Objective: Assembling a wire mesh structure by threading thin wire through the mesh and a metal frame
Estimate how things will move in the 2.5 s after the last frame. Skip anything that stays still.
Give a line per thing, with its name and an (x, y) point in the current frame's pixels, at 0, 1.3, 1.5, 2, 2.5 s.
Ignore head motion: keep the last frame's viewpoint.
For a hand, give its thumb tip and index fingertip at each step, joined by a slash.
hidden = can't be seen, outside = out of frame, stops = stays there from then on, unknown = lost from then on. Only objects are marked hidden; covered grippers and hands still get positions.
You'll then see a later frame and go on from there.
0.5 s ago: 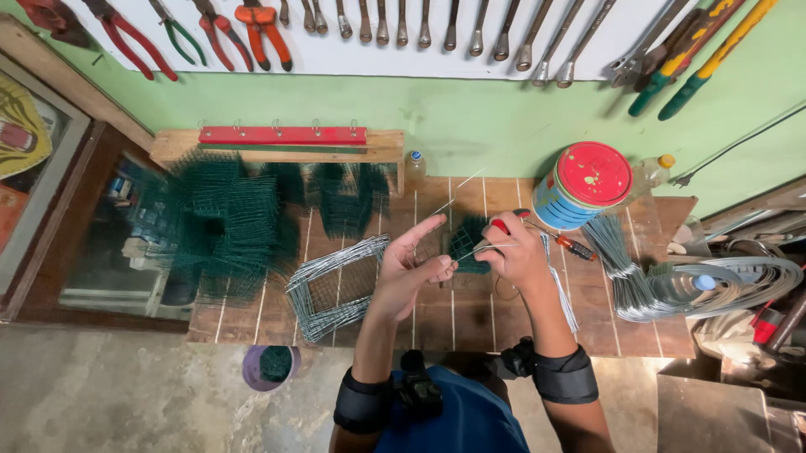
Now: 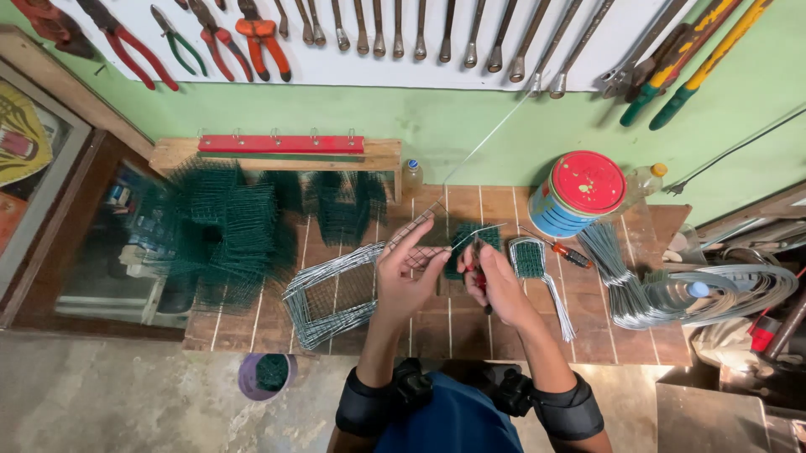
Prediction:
red-handled pliers: (475, 267) hidden hidden hidden (503, 230)
long thin wire: (456, 245) (460, 250) (459, 251) (459, 256) (464, 267)
right hand: (489, 245)/(469, 267) (477, 246)/(479, 257) (476, 252)/(479, 248) (473, 255)/(481, 249) (476, 273)/(490, 246)

